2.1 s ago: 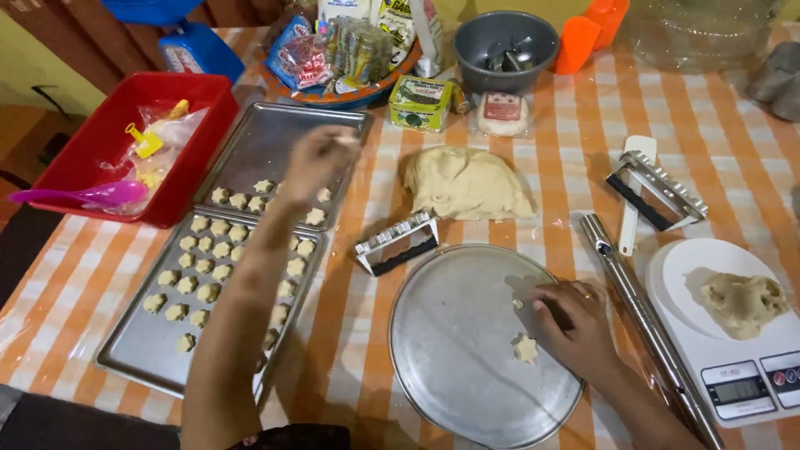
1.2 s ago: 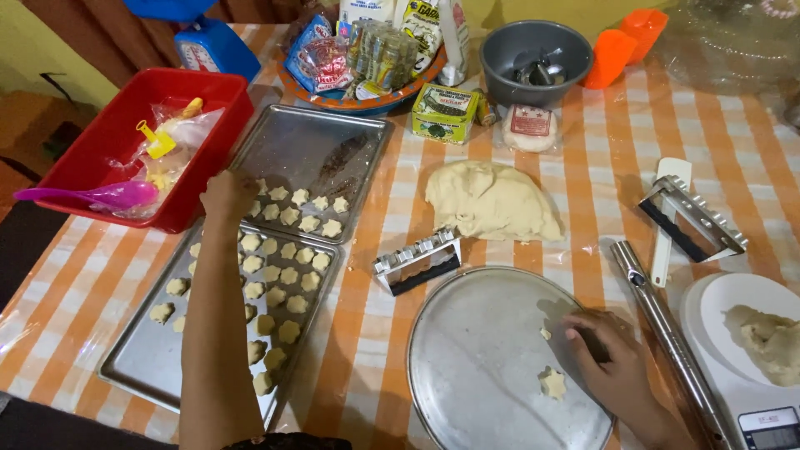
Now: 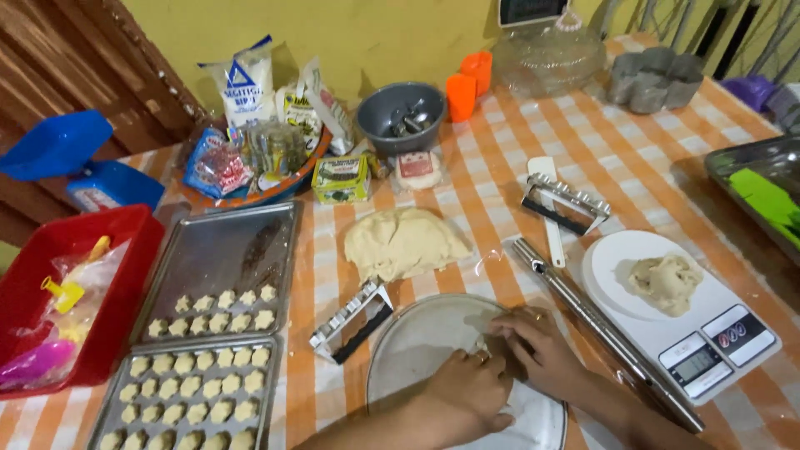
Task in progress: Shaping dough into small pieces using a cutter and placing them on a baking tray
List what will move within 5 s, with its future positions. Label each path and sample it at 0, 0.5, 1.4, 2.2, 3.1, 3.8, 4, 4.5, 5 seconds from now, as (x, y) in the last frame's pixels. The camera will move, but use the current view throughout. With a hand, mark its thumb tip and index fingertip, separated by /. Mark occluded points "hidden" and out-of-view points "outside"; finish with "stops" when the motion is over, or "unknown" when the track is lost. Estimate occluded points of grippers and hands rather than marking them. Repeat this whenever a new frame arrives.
left hand: (515, 417)/(502, 384) (520, 408)/(513, 375) (519, 395)/(507, 380) (526, 406)/(508, 380) (529, 414)/(516, 379) (527, 415)/(508, 380) (524, 414)/(505, 391) (520, 408)/(492, 390) (502, 431)/(497, 409)
right hand: (514, 333)/(491, 327) (506, 334)/(490, 327) (504, 335)/(486, 331) (502, 337)/(487, 334) stops

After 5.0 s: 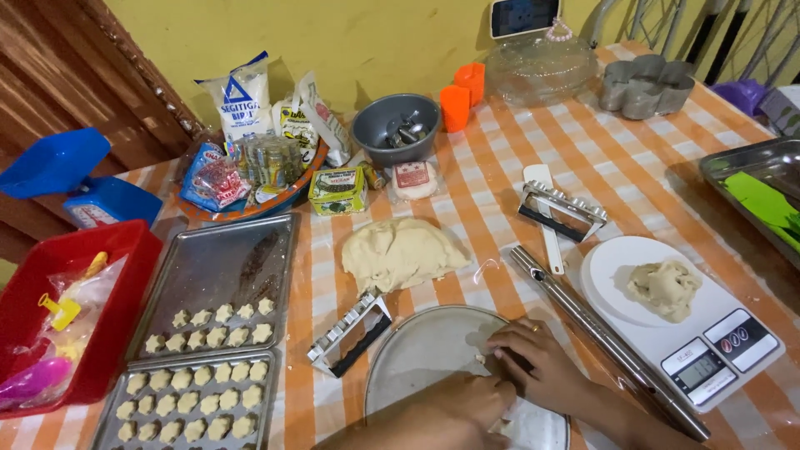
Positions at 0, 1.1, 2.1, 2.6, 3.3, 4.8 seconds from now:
flower-shaped dough cookie: hidden (454, 285) (503, 324) (505, 328) (508, 327) (155, 319)
left hand: (506, 444)/(500, 421) (458, 296)/(457, 273) (503, 339)/(499, 311) (493, 325)/(499, 315) (497, 332)/(502, 324) (145, 329)/(139, 310)
right hand: (499, 351)/(486, 348) (498, 352)/(485, 346) (508, 333)/(501, 319) (510, 331)/(501, 320) (513, 329)/(504, 323) (503, 329)/(500, 323)

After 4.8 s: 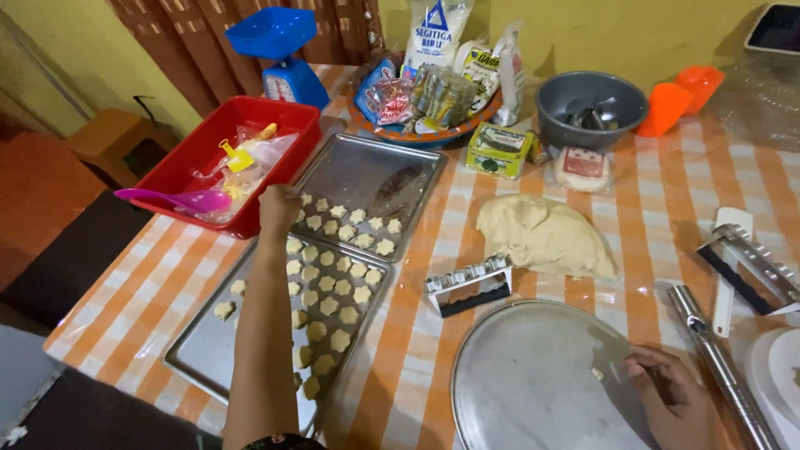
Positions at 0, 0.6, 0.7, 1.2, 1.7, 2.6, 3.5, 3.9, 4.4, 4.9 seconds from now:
left hand: (294, 204)/(295, 186) (353, 191)/(355, 176) (395, 205)/(397, 187) (544, 245)/(544, 211) (570, 281)/(567, 242) (568, 378)/(557, 342) (542, 355)/(528, 322) (545, 357)/(532, 322) (541, 353)/(529, 320) (607, 437)/(618, 390)
right hand: (633, 364)/(628, 356) (628, 369)/(619, 358) (626, 371)/(616, 359) (623, 383)/(612, 372) (618, 388)/(610, 384) (616, 388)/(607, 383) outside outside outside outside

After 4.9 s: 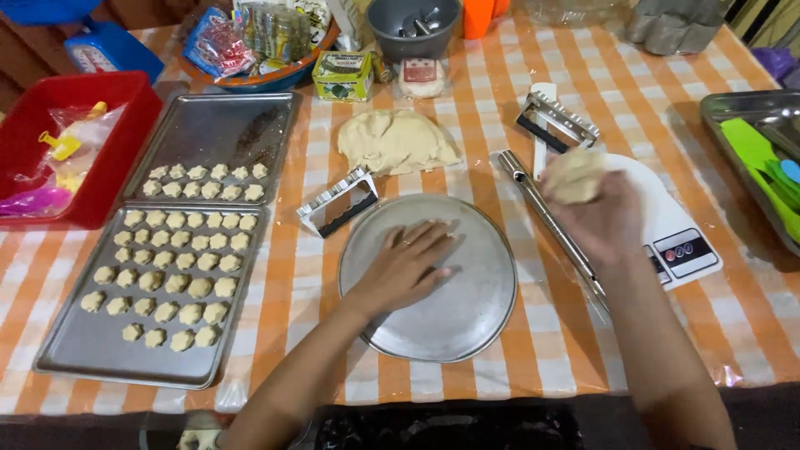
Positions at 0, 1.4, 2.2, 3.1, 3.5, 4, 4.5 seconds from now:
small lump of dough: (575, 176) (442, 262) (441, 251) (440, 274) stops
steel rolling pin: (560, 235) (560, 235) (560, 235) (560, 235) (560, 235) (562, 231) (541, 231)
left hand: (452, 271)/(461, 237) (433, 275)/(435, 251) (416, 253)/(427, 244) (436, 284)/(432, 256) (412, 248)/(431, 232) (448, 285)/(451, 239) (449, 290)/(447, 235)
right hand: (593, 183)/(567, 159) (449, 277)/(445, 235) (457, 247)/(447, 233) (448, 280)/(441, 251) (499, 217)/(494, 206) (547, 223)/(554, 210) (515, 235)/(526, 215)

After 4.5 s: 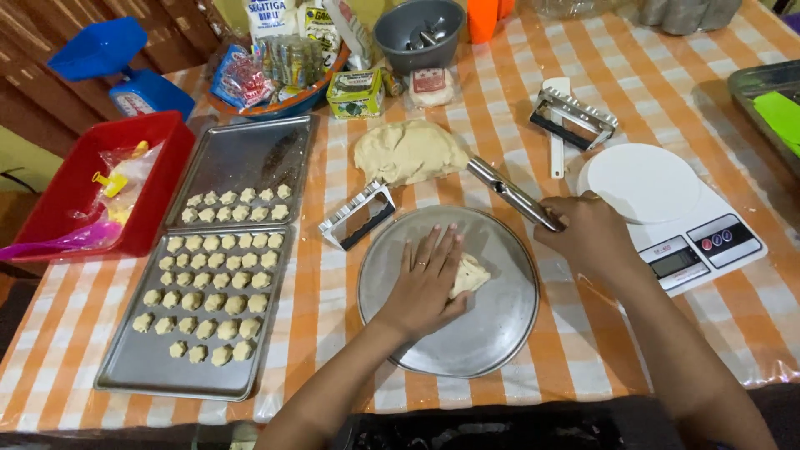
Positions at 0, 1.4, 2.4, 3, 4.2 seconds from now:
steel rolling pin: (559, 226) (507, 268) (502, 271) (502, 273) (477, 261)
left hand: (469, 292)/(463, 238) (460, 277)/(436, 244) (457, 278)/(423, 270) (459, 284)/(425, 270) (451, 291)/(412, 265)
right hand: (533, 233)/(544, 211) (472, 288)/(472, 274) (487, 288)/(496, 264) (488, 289)/(494, 266) (483, 273)/(493, 249)

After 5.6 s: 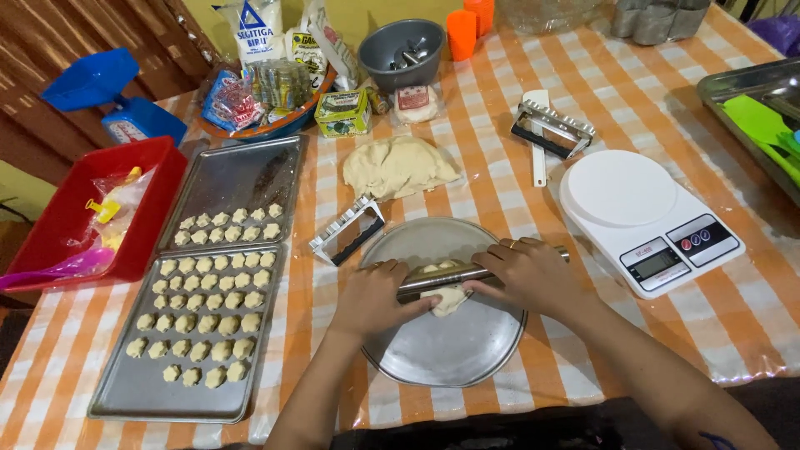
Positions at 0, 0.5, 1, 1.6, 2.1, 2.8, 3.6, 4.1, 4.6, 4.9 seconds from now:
steel rolling pin: (461, 274) (462, 273) (464, 272) (460, 273) (448, 260) (435, 242) (446, 270) (449, 283) (450, 292) (453, 297)
left hand: (438, 307)/(405, 285) (439, 313)/(405, 286) (439, 315)/(403, 287) (422, 268)/(399, 266) (401, 226)/(392, 237) (387, 197)/(385, 212) (400, 271)/(395, 252) (422, 392)/(404, 280) (425, 390)/(402, 296) (423, 390)/(403, 304)
right hand: (467, 285)/(478, 264) (465, 285)/(477, 261) (466, 286)/(477, 262) (468, 266)/(482, 275) (466, 238)/(478, 238) (469, 200)/(478, 202) (462, 264)/(475, 243) (478, 367)/(476, 266) (480, 372)/(482, 278) (483, 372)/(486, 284)

